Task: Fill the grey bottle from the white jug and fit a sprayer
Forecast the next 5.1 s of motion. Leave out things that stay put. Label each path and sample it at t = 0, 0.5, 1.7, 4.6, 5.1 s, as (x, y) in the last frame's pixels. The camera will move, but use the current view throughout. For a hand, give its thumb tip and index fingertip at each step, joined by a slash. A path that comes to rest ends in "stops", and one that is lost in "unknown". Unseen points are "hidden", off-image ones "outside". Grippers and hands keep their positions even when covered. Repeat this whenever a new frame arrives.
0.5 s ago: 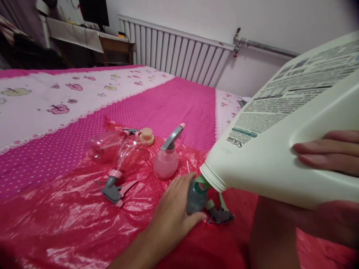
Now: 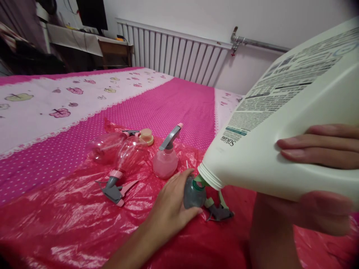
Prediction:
large white plastic jug: hidden (288, 123) (285, 127) (303, 136) (285, 134)
left hand: (200, 210)/(193, 171) (200, 209)/(193, 173) (206, 210)/(203, 181) (203, 212)/(204, 186) (202, 210)/(204, 186)

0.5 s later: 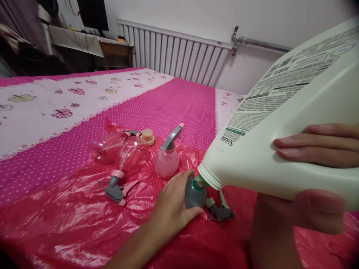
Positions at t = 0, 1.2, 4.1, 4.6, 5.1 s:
large white plastic jug: (289, 123) (285, 127) (303, 136) (286, 134) (283, 135)
left hand: (201, 209)/(194, 173) (207, 210)/(204, 181) (204, 211)/(205, 186) (203, 210)/(205, 186) (202, 208)/(205, 180)
right hand: (332, 185)/(271, 155) (277, 180)/(264, 152) (314, 179)/(272, 157) (334, 178)/(278, 158) (336, 172)/(282, 155)

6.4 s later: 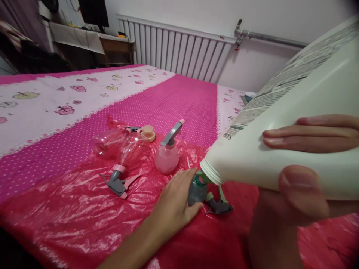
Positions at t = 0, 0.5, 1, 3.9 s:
large white plastic jug: (294, 123) (305, 111) (297, 120) outside
right hand: (278, 162)/(276, 149) (266, 158)/(265, 147) (275, 164)/(277, 153) (274, 165)/(259, 146)

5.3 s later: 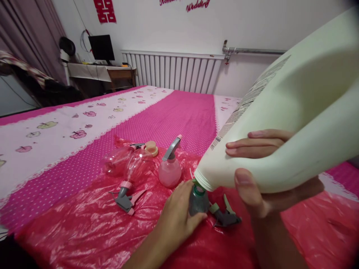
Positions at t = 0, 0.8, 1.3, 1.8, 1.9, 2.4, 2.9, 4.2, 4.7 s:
large white plastic jug: (283, 118) (277, 129) (283, 128) (270, 136) (270, 134) (253, 133) (279, 125) (272, 133) (262, 133)
left hand: (208, 213)/(201, 183) (209, 214)/(204, 183) (213, 212)/(209, 187) (206, 212)/(201, 181) (207, 212)/(202, 182) (208, 214)/(205, 188) (208, 211)/(203, 184) (209, 213)/(204, 183) (208, 211)/(204, 186)
right hand: (231, 164)/(234, 159) (250, 171)/(257, 164) (250, 156)/(251, 140) (259, 168)/(249, 158) (257, 165)/(252, 154) (237, 149)/(245, 133) (255, 152)/(256, 143) (260, 164)/(265, 161) (246, 168)/(244, 156)

